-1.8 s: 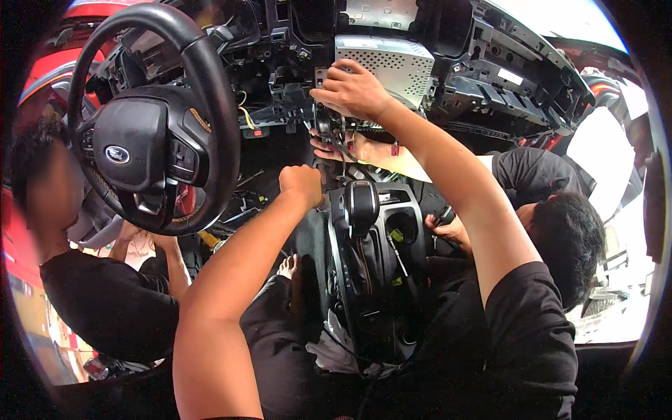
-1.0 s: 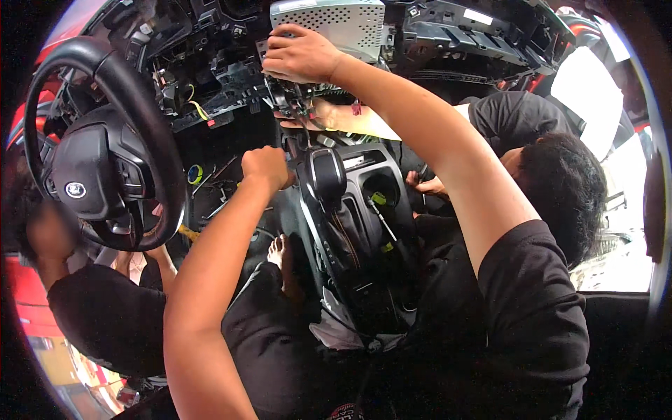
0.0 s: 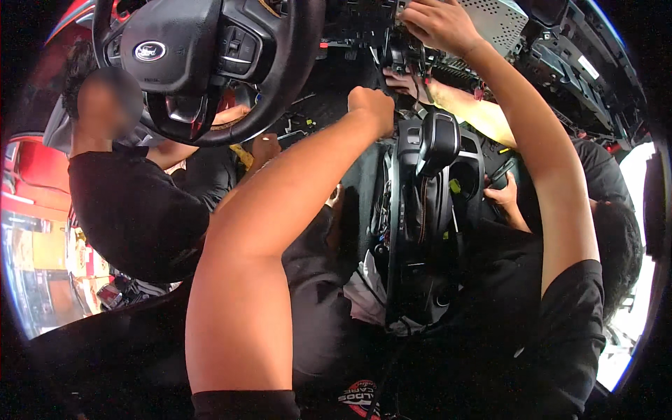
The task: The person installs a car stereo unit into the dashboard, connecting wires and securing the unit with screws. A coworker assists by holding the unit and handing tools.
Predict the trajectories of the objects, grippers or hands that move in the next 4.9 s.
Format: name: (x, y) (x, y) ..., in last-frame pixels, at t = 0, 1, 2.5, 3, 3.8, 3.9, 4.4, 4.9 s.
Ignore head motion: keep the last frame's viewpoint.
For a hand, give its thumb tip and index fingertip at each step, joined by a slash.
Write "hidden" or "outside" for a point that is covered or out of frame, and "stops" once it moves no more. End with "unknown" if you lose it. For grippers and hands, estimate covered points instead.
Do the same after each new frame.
left hand: (384, 128)/(377, 115) (369, 130)/(364, 121) (354, 130)/(350, 129) (360, 55)/(367, 48) (327, 46)/(331, 27) (323, 42)/(332, 28) (381, 105)/(370, 117) (373, 155)/(370, 144)
right hand: (404, 22)/(413, 18) (399, 22)/(409, 16) (391, 24)/(401, 18) (367, 40)/(373, 34) (349, 62)/(347, 53) (345, 58)/(341, 49) (384, 28)/(382, 21) (409, 16)/(409, 13)

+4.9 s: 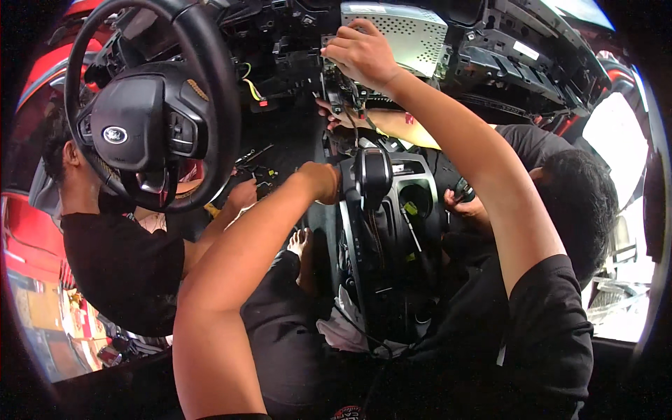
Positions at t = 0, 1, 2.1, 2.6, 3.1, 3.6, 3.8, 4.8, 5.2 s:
left hand: (329, 196)/(326, 186) (328, 202)/(327, 191) (326, 210)/(321, 199) (327, 213)/(323, 201) (328, 216)/(323, 201) (333, 218)/(323, 200) (329, 214)/(321, 201) (328, 217)/(321, 202) (297, 191)/(290, 177)
right hand: (337, 58)/(335, 55) (337, 51)/(336, 46) (330, 49)/(335, 47) (335, 51)/(335, 45) (334, 54)/(333, 48) (329, 50)/(335, 46) (333, 50)/(334, 43) (327, 49)/(334, 41) (325, 44)/(333, 40)

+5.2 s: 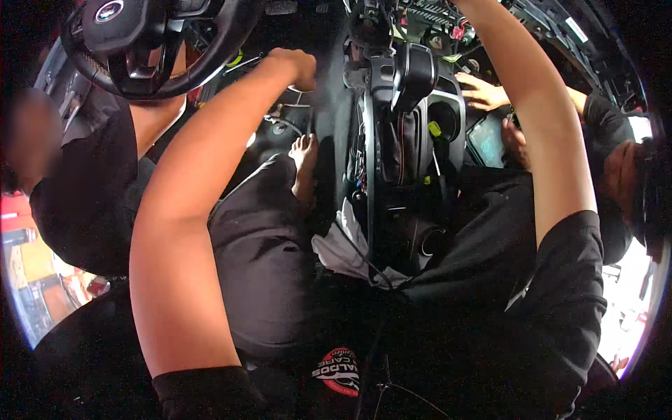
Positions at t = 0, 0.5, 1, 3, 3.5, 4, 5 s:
black-handled socket screwdriver: (438, 170) (438, 170) (438, 170) (438, 170) (438, 170) (438, 170) (425, 156)
left hand: (312, 89)/(305, 76) (305, 94)/(297, 81) (310, 100)/(301, 86) (315, 171)/(311, 174) (287, 184)/(285, 187) (167, 217)/(182, 210) unknown

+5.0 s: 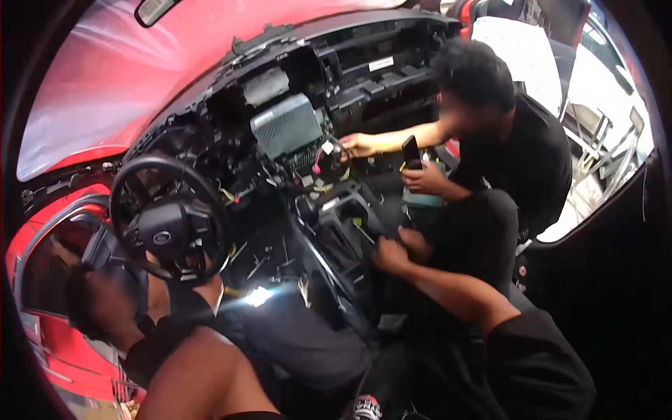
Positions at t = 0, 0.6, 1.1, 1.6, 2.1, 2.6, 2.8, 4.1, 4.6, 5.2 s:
black-handled socket screwdriver: (370, 238) (344, 127) (344, 138) (343, 133) (343, 132) (350, 127) (357, 129) (354, 128) (349, 126) (353, 121)
left hand: (136, 229)/(155, 206) (337, 127)/(346, 129) (333, 124)/(339, 124) (333, 120)/(340, 120) (333, 119)/(341, 119) (342, 112)/(345, 120) (342, 116)/(351, 116) (344, 113)/(349, 116) (344, 110)/(346, 113) (342, 110)/(344, 112)
right hand: (376, 253)/(381, 246) (343, 137)/(351, 137) (344, 143)/(347, 141) (344, 140)/(346, 140) (346, 141)/(350, 139) (352, 130)/(358, 123) (356, 122)/(350, 128) (355, 126)/(354, 128) (353, 129)/(350, 128) (354, 128)/(358, 114)

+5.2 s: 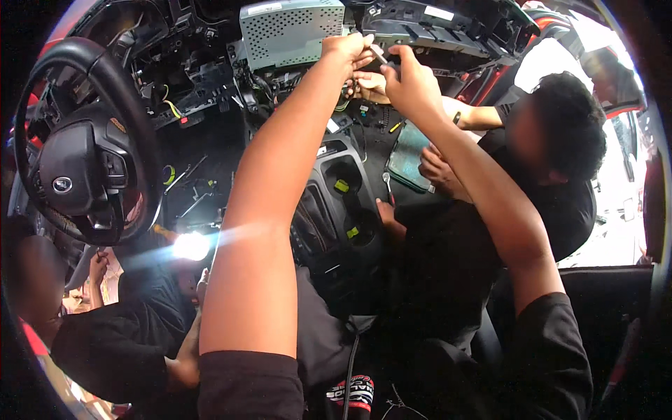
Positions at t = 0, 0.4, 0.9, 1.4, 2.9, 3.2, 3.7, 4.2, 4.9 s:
black-handled socket screwdriver: (382, 59) (373, 56) (389, 58) (408, 58) (374, 59) (376, 62) (364, 56) (363, 58) (368, 53)
left hand: (369, 40)/(370, 43) (356, 33)/(359, 38) (366, 36)/(370, 39) (375, 32)/(379, 33) (370, 49)/(373, 55) (369, 45)/(383, 48) (363, 49)/(371, 51) (347, 59)/(354, 56) (372, 62)/(379, 65)
right hand: (385, 68)/(397, 53) (373, 62)/(383, 60) (388, 71)/(395, 66) (392, 68)/(394, 68) (379, 75)/(389, 64) (386, 59)/(382, 62) (371, 68)/(382, 60) (363, 81)/(374, 59) (370, 88)/(384, 66)

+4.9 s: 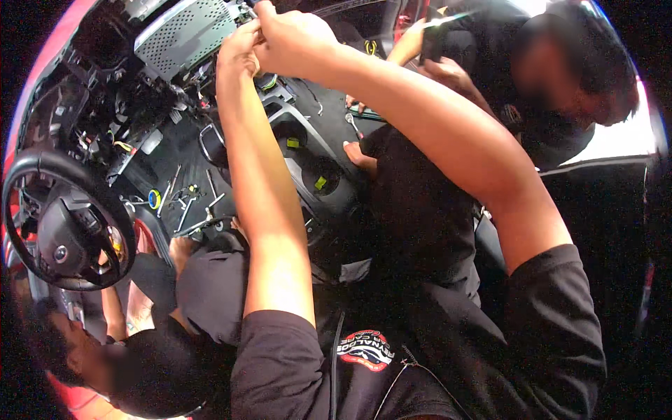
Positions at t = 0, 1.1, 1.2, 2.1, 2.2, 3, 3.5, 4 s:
black-handled socket screwdriver: (255, 16) (283, 17) (277, 25) (278, 15) (275, 17) (274, 21) (273, 10) (283, 10)
left hand: (268, 20)/(277, 19) (277, 8)/(280, 18) (264, 4)/(285, 7) (271, 4)/(274, 16) (257, 2)/(275, 6) (278, 3)/(274, 19) (264, 11)/(279, 11) (274, 6)/(280, 2)
right hand: (265, 46)/(272, 19) (286, 21)/(289, 12) (288, 17)/(283, 20) (283, 30)/outside (282, 10)/outside (272, 37)/(286, 19) (291, 2)/(273, 21) (297, 6)/(296, 22)

